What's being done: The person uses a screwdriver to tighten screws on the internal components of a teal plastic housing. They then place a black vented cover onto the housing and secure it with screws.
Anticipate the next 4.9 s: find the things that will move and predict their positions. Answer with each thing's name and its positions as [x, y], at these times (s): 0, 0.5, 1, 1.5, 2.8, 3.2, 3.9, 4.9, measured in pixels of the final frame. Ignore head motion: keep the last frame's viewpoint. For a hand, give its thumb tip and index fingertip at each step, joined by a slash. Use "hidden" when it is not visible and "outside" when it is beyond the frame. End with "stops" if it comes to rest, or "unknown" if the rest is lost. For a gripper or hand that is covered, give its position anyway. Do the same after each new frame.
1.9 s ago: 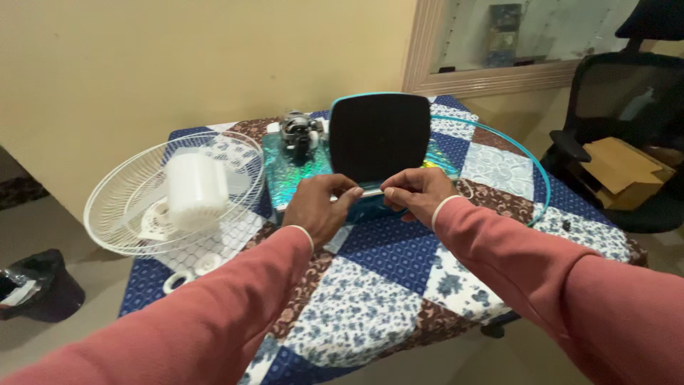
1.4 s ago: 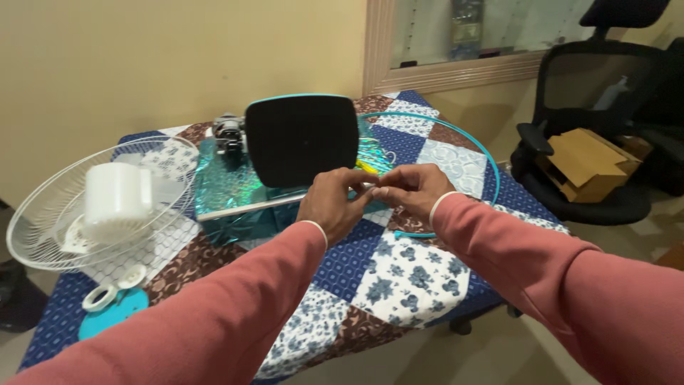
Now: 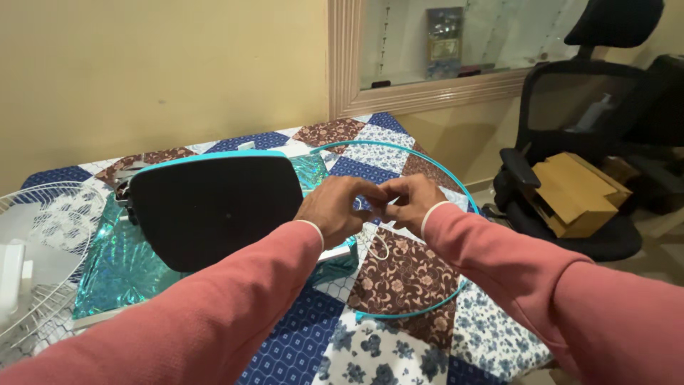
teal fan base with black vented cover: [217, 212] [217, 212] [217, 212] [217, 212] [217, 212] [217, 212] [217, 212] [232, 211]
left hand: [372, 220]/[385, 203] [425, 217]/[435, 209] [433, 225]/[436, 214] [404, 234]/[396, 215] [434, 304]/[432, 296] [421, 305]/[421, 298] [353, 256]/[352, 244] [171, 206]/[149, 177]
right hand: [380, 214]/[371, 201] [427, 212]/[412, 204] [442, 205]/[435, 199] [463, 209]/[456, 205] [496, 304]/[496, 301] [491, 298]/[498, 295] [355, 208]/[349, 205] [186, 191]/[191, 184]

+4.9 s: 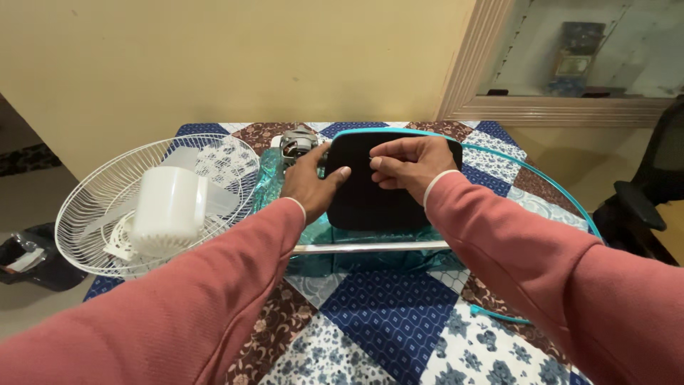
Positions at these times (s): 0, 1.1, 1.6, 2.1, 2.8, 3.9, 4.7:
teal fan base with black vented cover: [385, 187] [386, 127] [372, 107] [391, 104] [388, 103] [387, 97] [373, 102]
small silver screw: hidden [454, 166] [439, 141] [454, 155] [454, 152] [466, 140] hidden
left hand: [347, 172]/[326, 145] [337, 131]/[341, 146] [359, 127]/[352, 134] [387, 129]/[356, 132] [383, 129]/[352, 134] [383, 122]/[353, 134] [369, 123]/[355, 134]
right hand: [375, 161]/[374, 156] [462, 169]/[457, 164] [447, 141]/[443, 137] [461, 155]/[457, 152] [469, 150]/[463, 144] [476, 139]/[473, 135] [458, 127]/[459, 120]

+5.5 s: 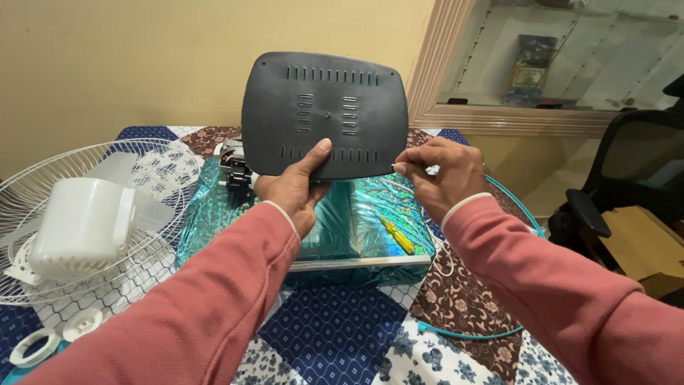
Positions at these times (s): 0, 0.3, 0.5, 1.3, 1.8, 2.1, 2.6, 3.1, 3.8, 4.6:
teal fan base with black vented cover: [324, 115] [331, 116] [337, 118] [338, 115] [338, 111] [339, 112] [337, 113] [334, 116] [332, 126] [342, 123]
yellow screwdriver: [397, 235] [397, 235] [397, 235] [397, 235] [397, 235] [397, 235] [397, 235] [397, 231] [465, 212] [453, 188]
small silver screw: [392, 166] hidden hidden hidden [404, 163] [405, 164] [405, 165] [403, 169] [400, 180] [410, 176]
left hand: [326, 149]/[289, 149] [334, 149]/[296, 151] [340, 150]/[310, 150] [342, 146]/[318, 146] [340, 142]/[318, 144] [340, 144]/[310, 147] [341, 145]/[316, 145] [335, 147]/[306, 155] [333, 157]/[310, 161] [344, 152]/[327, 168]
right hand: [399, 168]/[400, 161] [400, 171]/[400, 164] [406, 174]/[408, 170] [405, 163]/[419, 175] [416, 150]/[421, 182] [399, 164]/[412, 169] [418, 166]/[416, 202] [401, 244]/[394, 234] [469, 200]/[455, 201] [440, 181]/[441, 174]

